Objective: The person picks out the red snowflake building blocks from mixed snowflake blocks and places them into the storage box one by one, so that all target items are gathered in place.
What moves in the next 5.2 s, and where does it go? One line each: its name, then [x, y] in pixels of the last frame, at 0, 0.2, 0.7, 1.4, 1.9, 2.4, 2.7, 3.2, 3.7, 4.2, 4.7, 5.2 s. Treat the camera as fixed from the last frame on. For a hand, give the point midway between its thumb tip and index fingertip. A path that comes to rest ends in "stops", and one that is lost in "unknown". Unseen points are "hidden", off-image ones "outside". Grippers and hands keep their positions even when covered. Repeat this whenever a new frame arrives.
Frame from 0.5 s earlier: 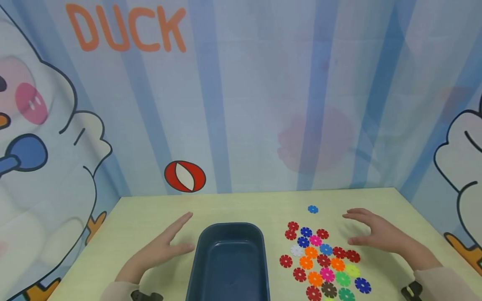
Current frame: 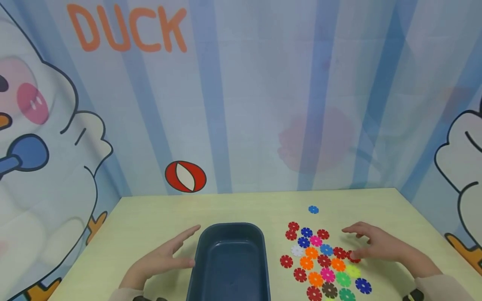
red snowflake block: [352, 257] [352, 257] [352, 257] [353, 253] [347, 246] [311, 240] [283, 248] [242, 269] [219, 290] [213, 299] hidden hidden
right hand: [337, 235] [339, 241] [342, 247] [342, 248] [337, 238] [303, 233] [278, 241] [239, 258] [220, 274] [215, 288] [217, 291] [217, 292]

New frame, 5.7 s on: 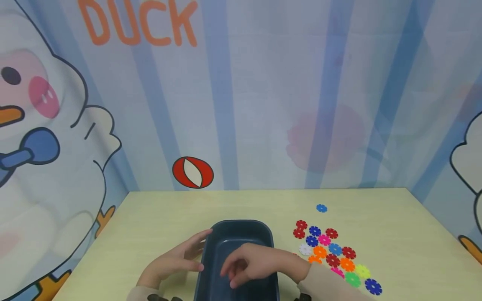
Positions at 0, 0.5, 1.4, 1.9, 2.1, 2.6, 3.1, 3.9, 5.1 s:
red snowflake block: [294, 260] [294, 260] [294, 260] [294, 260] [294, 260] [294, 259] [296, 258] [286, 237] [234, 269]
right hand: [228, 270] [258, 239] [284, 243] [286, 250] [287, 251] [287, 252] [290, 249] [281, 228] [233, 257]

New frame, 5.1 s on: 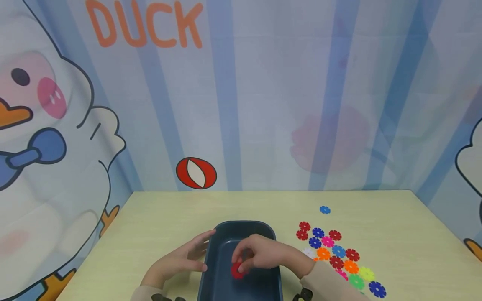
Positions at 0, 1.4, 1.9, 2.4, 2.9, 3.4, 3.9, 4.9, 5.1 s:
red snowflake block: [238, 270] [229, 289] stops
right hand: [237, 258] [231, 274] [230, 274] [230, 268] [254, 226] [279, 215] [289, 219] [295, 229] [295, 229]

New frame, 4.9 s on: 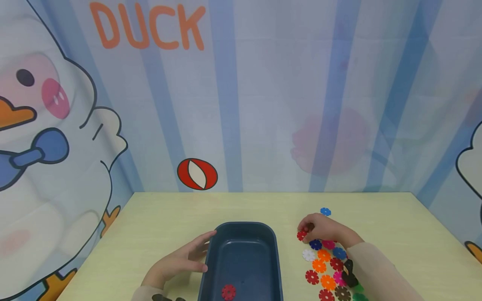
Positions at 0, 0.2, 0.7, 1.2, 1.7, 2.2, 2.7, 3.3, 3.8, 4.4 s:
red snowflake block: [303, 236] [303, 236] [303, 236] [303, 235] [303, 234] [289, 220] [266, 232] [241, 251] [233, 257] [230, 269]
right hand: [295, 230] [295, 230] [296, 231] [296, 230] [297, 226] [286, 213] [265, 224] [241, 240] [234, 246] [233, 256]

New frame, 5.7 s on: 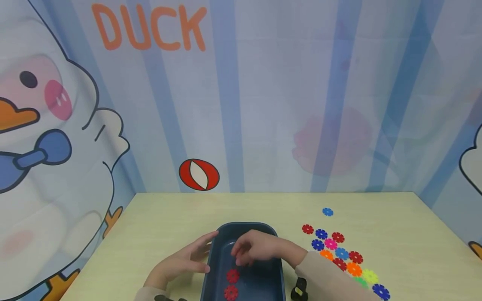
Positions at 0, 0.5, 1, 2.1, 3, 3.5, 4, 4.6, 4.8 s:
right hand: [235, 251] [253, 225] [276, 212] [297, 219] [300, 223] stops

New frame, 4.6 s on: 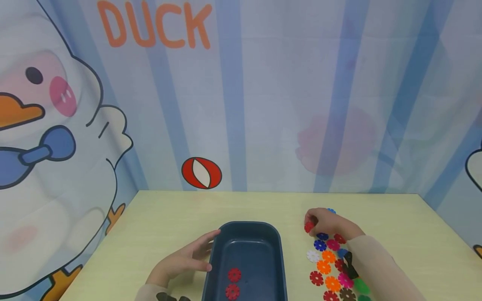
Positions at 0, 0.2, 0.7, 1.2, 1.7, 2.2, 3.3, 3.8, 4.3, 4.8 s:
red snowflake block: [310, 227] [310, 227] [303, 219] [279, 219] [255, 235] [240, 245] [237, 255] stops
right hand: [302, 224] [302, 224] [296, 214] [275, 214] [253, 227] [240, 236] [237, 245] [236, 247] [236, 243] [255, 228]

